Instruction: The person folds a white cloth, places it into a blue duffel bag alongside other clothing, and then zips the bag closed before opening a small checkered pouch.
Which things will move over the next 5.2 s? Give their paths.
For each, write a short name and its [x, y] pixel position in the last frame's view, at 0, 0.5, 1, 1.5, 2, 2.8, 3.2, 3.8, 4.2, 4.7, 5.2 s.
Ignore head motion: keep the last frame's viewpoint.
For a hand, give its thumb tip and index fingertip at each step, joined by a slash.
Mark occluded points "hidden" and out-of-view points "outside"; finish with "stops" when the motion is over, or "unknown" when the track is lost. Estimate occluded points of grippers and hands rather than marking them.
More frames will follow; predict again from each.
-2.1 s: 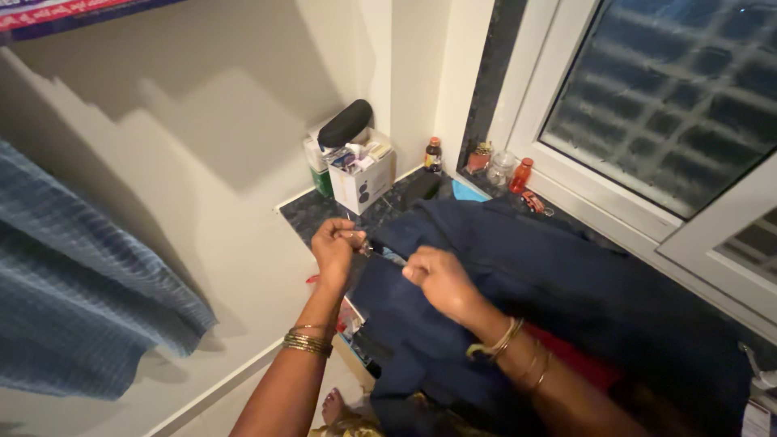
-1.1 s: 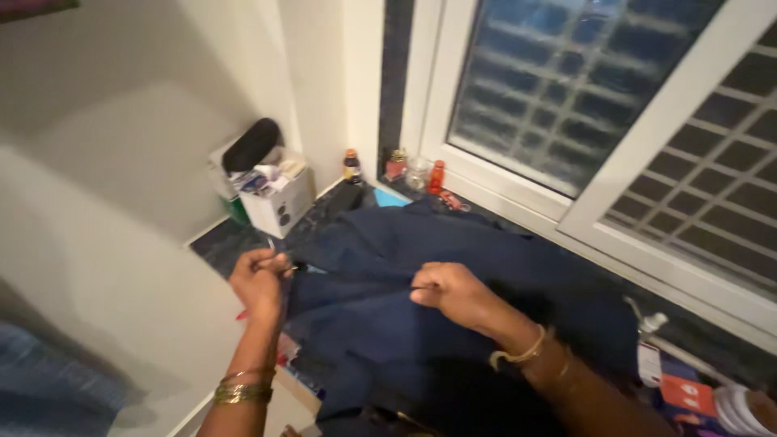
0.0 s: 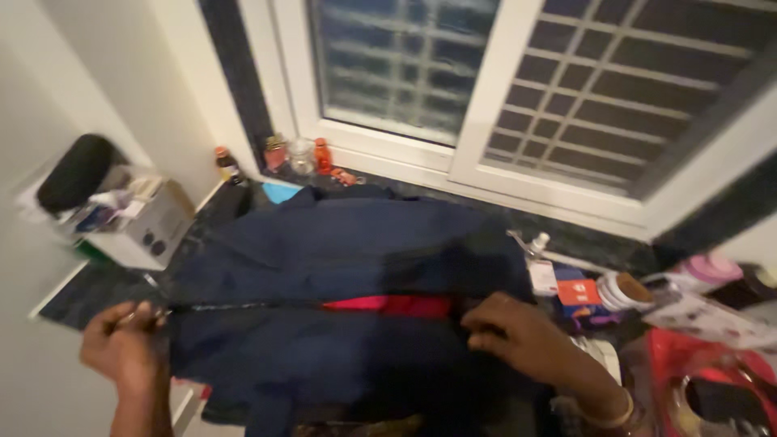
navy blue duffel bag: [352, 303] [362, 299] [366, 299] [364, 303] [365, 303] [376, 305] [381, 306] [383, 311] [377, 309] stops
left hand: [145, 308]/[130, 305] [148, 304]/[138, 309] [160, 310]/[151, 313] [150, 301]/[151, 299] [164, 307]/[156, 308] [482, 361]/[458, 359] [484, 373]/[466, 349] [493, 370]/[490, 324] [489, 313]/[479, 304] [470, 273]/[471, 272] [471, 278]/[500, 240]
right hand: [472, 344]/[472, 327] [483, 341]/[492, 336] [534, 335]/[537, 334] [520, 370]/[539, 380] [486, 356]/[504, 379] [489, 364]/[510, 378] [495, 360]/[500, 380] [546, 346]/[543, 332] [549, 326]/[550, 317] [534, 292]/[540, 286] [526, 297]/[543, 273]

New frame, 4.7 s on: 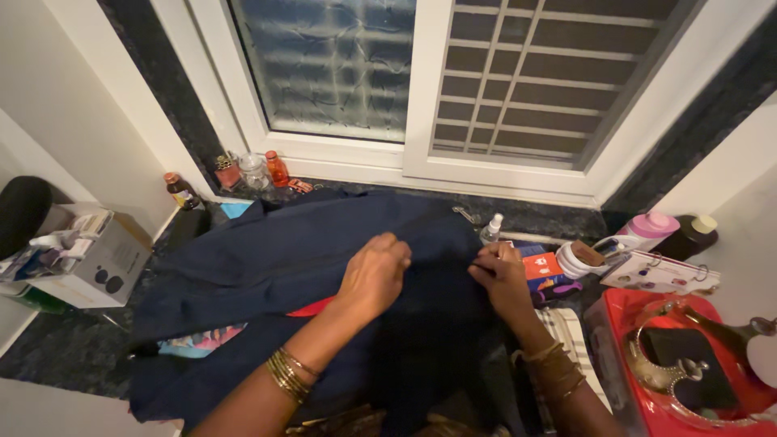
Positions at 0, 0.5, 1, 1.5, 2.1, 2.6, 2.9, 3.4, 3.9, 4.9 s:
left hand: [402, 261]/[404, 260] [404, 265]/[424, 225] [418, 266]/[425, 224] [414, 276]/[416, 268] [410, 296]/[414, 292] [331, 319]/[336, 311] [327, 332]/[332, 324] [239, 338]/[235, 333] [226, 319]/[214, 319] [173, 350]/[164, 349]
right hand: [471, 270]/[476, 263] [463, 275]/[474, 251] [466, 257]/[467, 248] [487, 269]/[491, 260] [469, 279]/[467, 273] [439, 290]/[427, 252] [431, 293]/[405, 274] [429, 291]/[404, 274] [429, 290]/[405, 272] [421, 300]/[409, 287]

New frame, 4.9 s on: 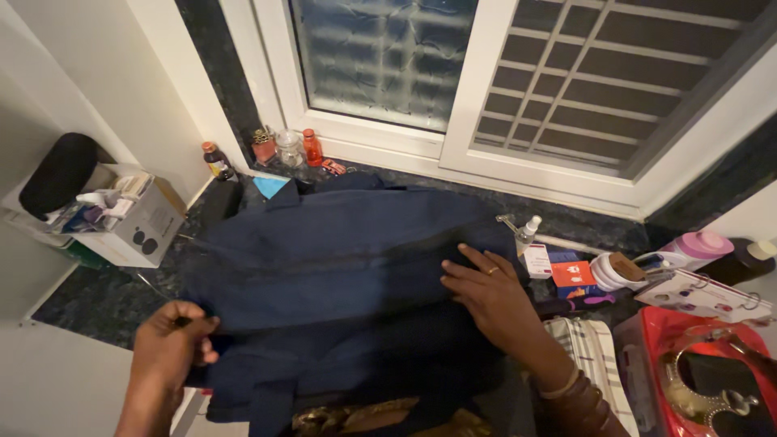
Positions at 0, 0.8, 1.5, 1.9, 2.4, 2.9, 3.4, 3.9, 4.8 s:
left hand: [209, 317]/[202, 315] [311, 227]/[282, 194] [309, 247]/[277, 205] [309, 254]/[277, 199] [292, 208]/[255, 189] [297, 191]/[263, 196] [295, 198]/[282, 176] [278, 193]/[274, 172] [281, 194]/[267, 178]
right hand: [458, 298]/[446, 283] [463, 300]/[449, 293] [410, 200]/[412, 171] [406, 239]/[403, 205] [406, 260]/[406, 236] [407, 264]/[406, 237] [404, 262]/[402, 236] [399, 273]/[398, 257] [396, 291]/[388, 282]

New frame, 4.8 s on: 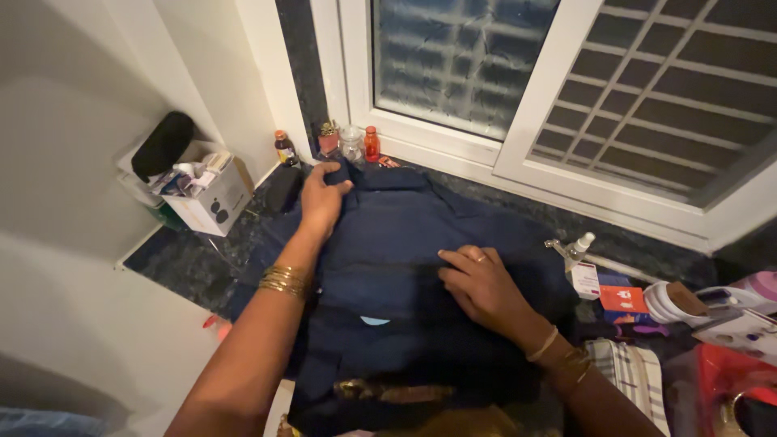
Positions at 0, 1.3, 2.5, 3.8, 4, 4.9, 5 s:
left hand: [348, 186]/[337, 170] [255, 264]/[251, 251] [230, 288]/[238, 288] [235, 278]/[222, 292] [232, 280]/[222, 292] [232, 272]/[226, 288] [231, 271]/[228, 278]
right hand: [450, 289]/[443, 279] [423, 303]/[412, 274] [425, 305]/[408, 273] [434, 299]/[419, 270] [524, 243]/[529, 223] [579, 317]/[569, 312] [576, 308]/[572, 311]

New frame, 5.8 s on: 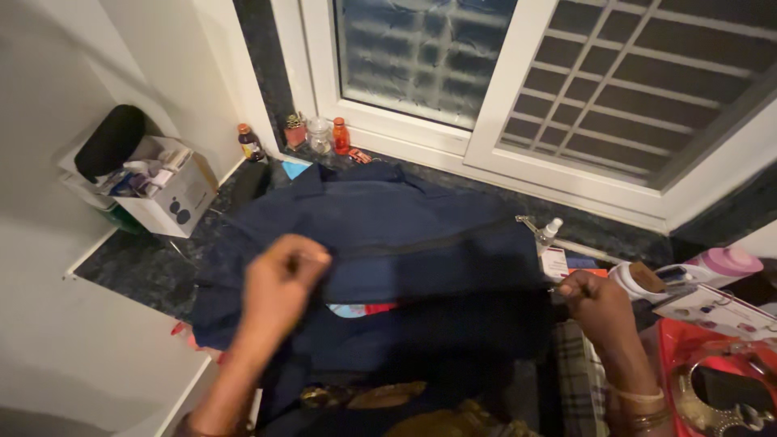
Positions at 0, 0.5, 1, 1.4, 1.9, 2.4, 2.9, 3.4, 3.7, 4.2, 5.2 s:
left hand: [324, 258]/[319, 255] [514, 331]/[525, 295] [553, 335]/[554, 304] [546, 291]/[549, 283] [546, 291]/[544, 286] [548, 288]/[552, 286] [540, 285]/[551, 283] [540, 283]/[544, 281] [530, 279]/[534, 279] [506, 283]/[510, 282] [487, 290]/[490, 293]
right hand: [565, 289]/[564, 292] [542, 288]/[548, 288] [567, 294]/[560, 303] [564, 294]/[562, 302] [569, 286]/[563, 287] [544, 293]/[540, 282] [543, 292]/[547, 280] [541, 293]/[547, 286] [546, 289]/[552, 286] [546, 290]/[553, 286] [514, 302]/[521, 270]

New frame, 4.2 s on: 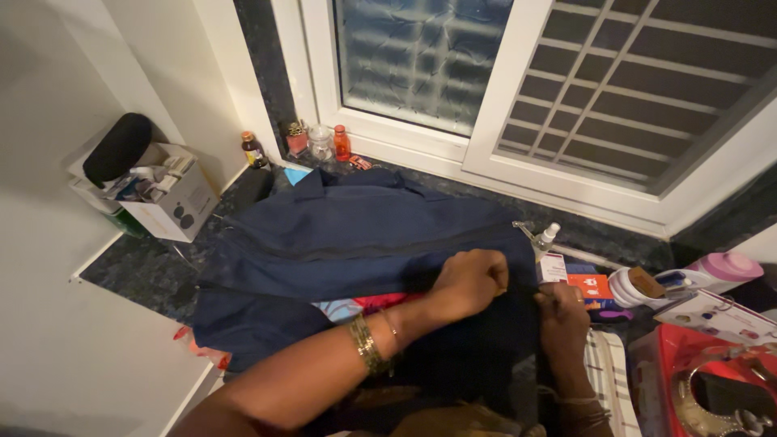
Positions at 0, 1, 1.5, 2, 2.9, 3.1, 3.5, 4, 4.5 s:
left hand: [499, 285]/[502, 284] [479, 291]/[481, 294] [477, 292]/[481, 294] [473, 295]/[480, 298] [440, 298]/[443, 298] [410, 303]/[414, 302] [367, 301]/[356, 311] [344, 314]/[340, 322] [346, 299]/[339, 309]
right hand: [539, 292]/[546, 288] [507, 304]/[513, 272] [487, 302]/[486, 274] [489, 297]/[485, 286] [489, 301]/[489, 282] [488, 301]/[490, 284] [486, 301]/[491, 296] [481, 305]/[490, 297] [404, 308]/[401, 277]

